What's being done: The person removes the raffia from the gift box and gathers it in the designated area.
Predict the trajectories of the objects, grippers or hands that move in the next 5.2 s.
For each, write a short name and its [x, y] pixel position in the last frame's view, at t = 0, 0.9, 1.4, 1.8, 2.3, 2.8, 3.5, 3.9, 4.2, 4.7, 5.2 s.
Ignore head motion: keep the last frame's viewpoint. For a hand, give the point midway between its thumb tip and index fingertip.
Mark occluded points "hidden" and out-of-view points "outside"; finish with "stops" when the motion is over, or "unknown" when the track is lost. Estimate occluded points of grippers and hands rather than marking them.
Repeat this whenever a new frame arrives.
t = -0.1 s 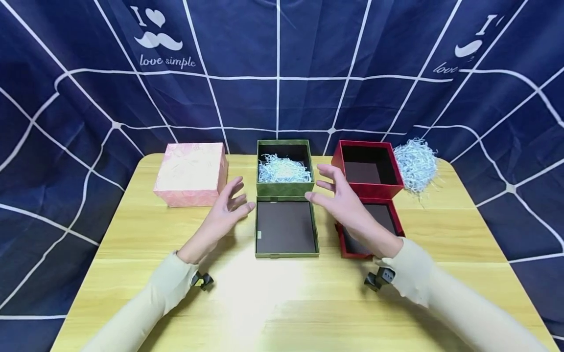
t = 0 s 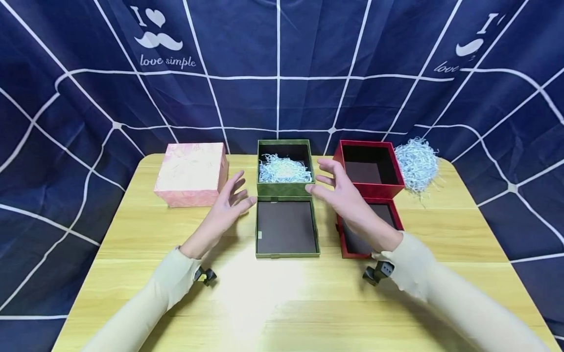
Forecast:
light blue raffia bunch: [284, 171] [284, 171] [284, 171] [271, 164] [268, 164] [270, 163] [276, 162] [279, 157] [284, 152] [292, 142] [300, 133]
left hand: [256, 184] [271, 159] [274, 158] stops
right hand: [321, 174] [299, 147] [286, 153] [278, 160] [274, 164] [271, 167] [275, 157] [282, 146] [290, 140] [298, 131] [306, 122]

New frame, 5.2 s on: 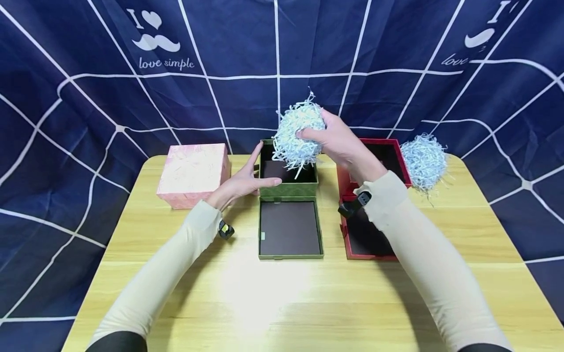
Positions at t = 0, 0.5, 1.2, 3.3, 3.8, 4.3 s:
light blue raffia bunch: [298, 135] [322, 126] [371, 123] hidden hidden [434, 189]
right hand: [307, 122] [332, 113] [382, 110] unknown

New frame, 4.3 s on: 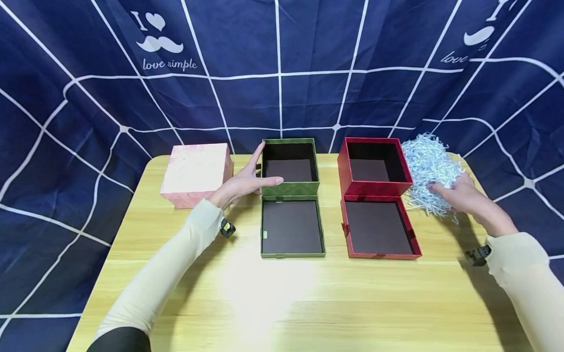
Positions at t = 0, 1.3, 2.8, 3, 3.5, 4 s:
left hand: [280, 158] [270, 166] [235, 178] [224, 180] [193, 173] [169, 169]
right hand: [459, 180] [473, 187] [419, 182] [406, 178] [371, 172] [331, 168]

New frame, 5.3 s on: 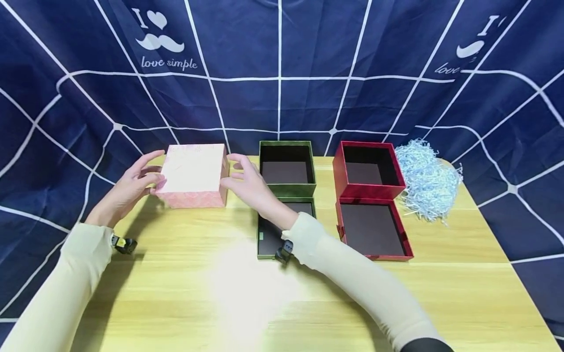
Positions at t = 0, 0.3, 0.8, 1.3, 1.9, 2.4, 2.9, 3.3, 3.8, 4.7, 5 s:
pink gift box lid: [191, 169] [191, 169] [191, 169] [191, 171] [188, 168] [187, 166] [182, 161] [184, 166] [188, 172] [182, 174] [184, 176]
left hand: [170, 163] [175, 163] [174, 164] [176, 164] [173, 163] [170, 159] [164, 154] [160, 155] [158, 167] [155, 167] [153, 175]
right hand: [231, 168] [227, 165] [225, 164] [224, 165] [222, 162] [221, 159] [220, 154] [220, 157] [221, 159] [222, 162] [229, 163]

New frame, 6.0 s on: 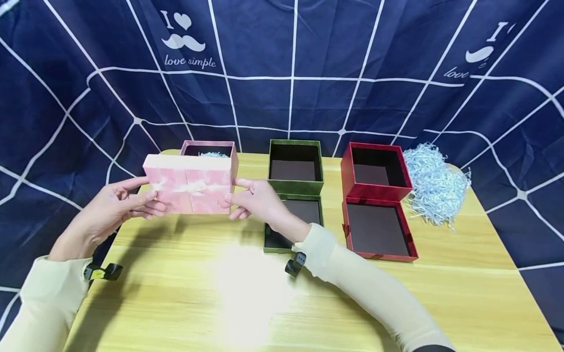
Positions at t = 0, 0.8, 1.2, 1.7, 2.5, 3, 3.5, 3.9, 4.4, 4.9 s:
pink gift box lid: [189, 186] [188, 219] [194, 224] stops
light blue raffia bunch: [212, 154] [212, 154] [212, 154] [212, 154] [212, 154] [212, 154] [212, 154] [212, 154] [212, 154] [185, 162]
left hand: [163, 190] [163, 216] [172, 227] [174, 231] [172, 223] [167, 199] [173, 173] [183, 163] [193, 158] [193, 158]
right hand: [235, 189] [227, 212] [225, 226] [227, 232] [228, 228] [231, 201] [222, 171] [211, 153] [198, 154] [202, 162]

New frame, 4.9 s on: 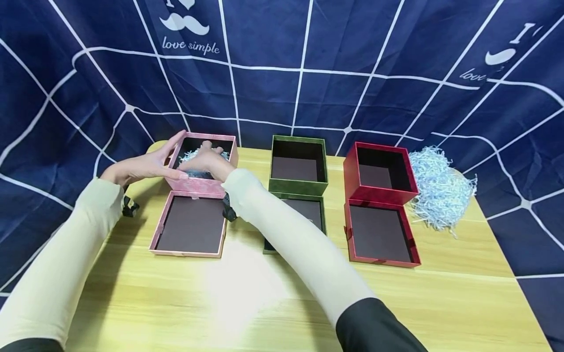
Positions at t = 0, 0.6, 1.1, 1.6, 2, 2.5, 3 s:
light blue raffia bunch: [191, 161] [187, 157] [188, 160] [193, 155] [199, 151] [209, 136] [232, 125]
right hand: [200, 156] [193, 164] [195, 157] [201, 146] [209, 137] [219, 123] [240, 114]

